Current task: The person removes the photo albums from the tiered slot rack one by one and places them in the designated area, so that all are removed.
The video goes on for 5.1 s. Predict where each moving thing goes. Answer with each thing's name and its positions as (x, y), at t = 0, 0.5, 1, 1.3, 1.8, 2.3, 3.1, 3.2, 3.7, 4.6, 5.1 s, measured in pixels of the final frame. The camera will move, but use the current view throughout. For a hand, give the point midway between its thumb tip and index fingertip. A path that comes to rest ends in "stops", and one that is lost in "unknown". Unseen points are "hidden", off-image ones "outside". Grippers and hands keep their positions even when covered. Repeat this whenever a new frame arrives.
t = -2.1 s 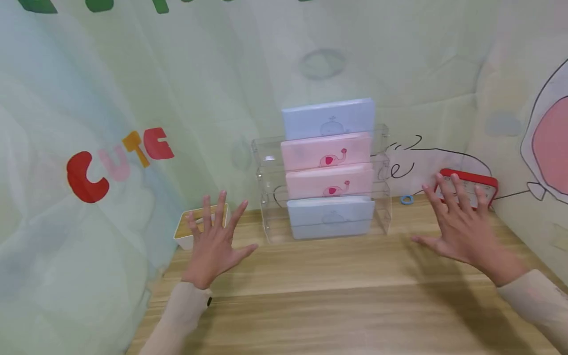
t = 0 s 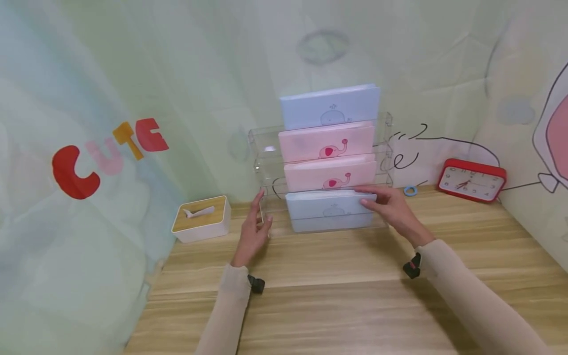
blue whale photo album: (330, 211) (329, 212) (328, 211) (328, 206) (326, 196) (324, 201) (325, 236) (324, 239) (322, 251) (316, 252) (315, 252)
right hand: (345, 195) (346, 196) (344, 193) (344, 188) (346, 179) (347, 180) (344, 202) (342, 204) (334, 213) (326, 216) (325, 216)

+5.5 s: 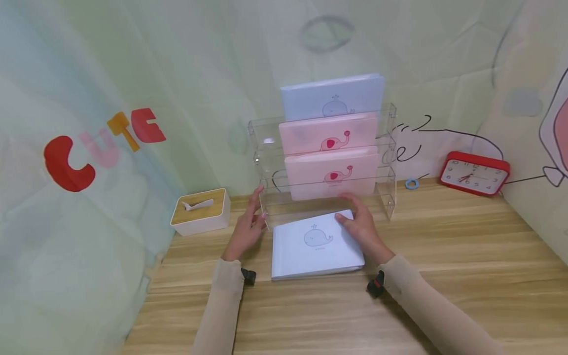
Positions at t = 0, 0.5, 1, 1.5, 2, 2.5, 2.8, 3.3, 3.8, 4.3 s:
right hand: (327, 204) (325, 203) (332, 197) (341, 190) (351, 174) (355, 162) (357, 158) (358, 158) (354, 158) (347, 156)

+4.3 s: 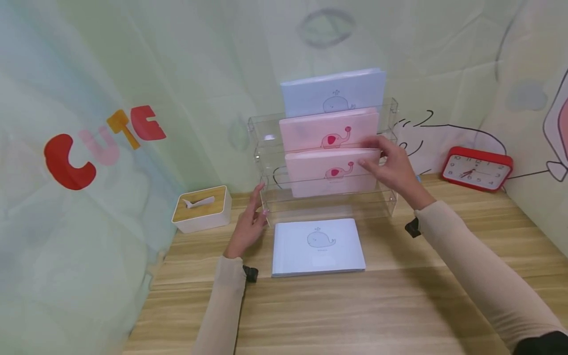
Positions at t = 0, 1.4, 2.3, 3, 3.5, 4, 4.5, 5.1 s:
pink elephant photo album: (333, 172) (332, 173) (330, 159) (345, 156) (367, 167) (395, 181) (410, 198) (417, 214)
right hand: (348, 152) (344, 153) (348, 139) (369, 129) (390, 139) (420, 151) (436, 163) (438, 177)

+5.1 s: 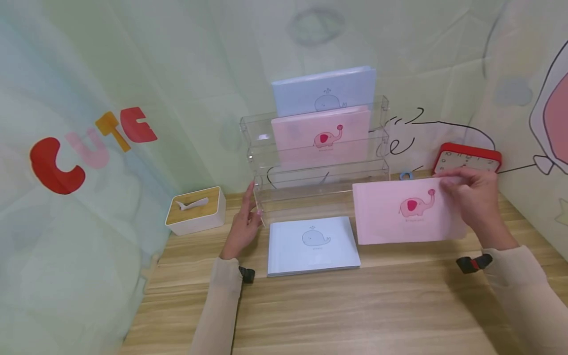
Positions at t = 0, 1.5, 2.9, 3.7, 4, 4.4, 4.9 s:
pink elephant photo album: (409, 210) (404, 232) (400, 235) stops
right hand: (429, 174) (408, 200) (395, 180) (383, 164) (376, 157) (369, 147) (363, 136)

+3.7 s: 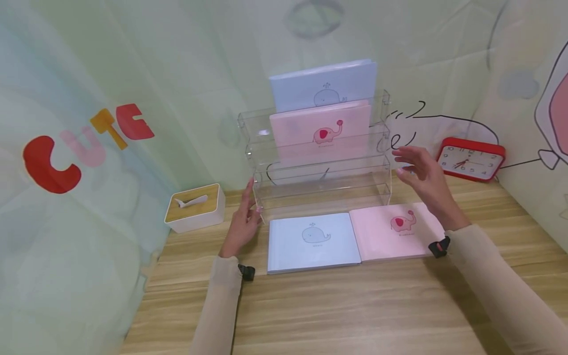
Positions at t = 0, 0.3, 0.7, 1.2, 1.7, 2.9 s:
right hand: (384, 160) (377, 153) (369, 142) (363, 132) (358, 123) (340, 109)

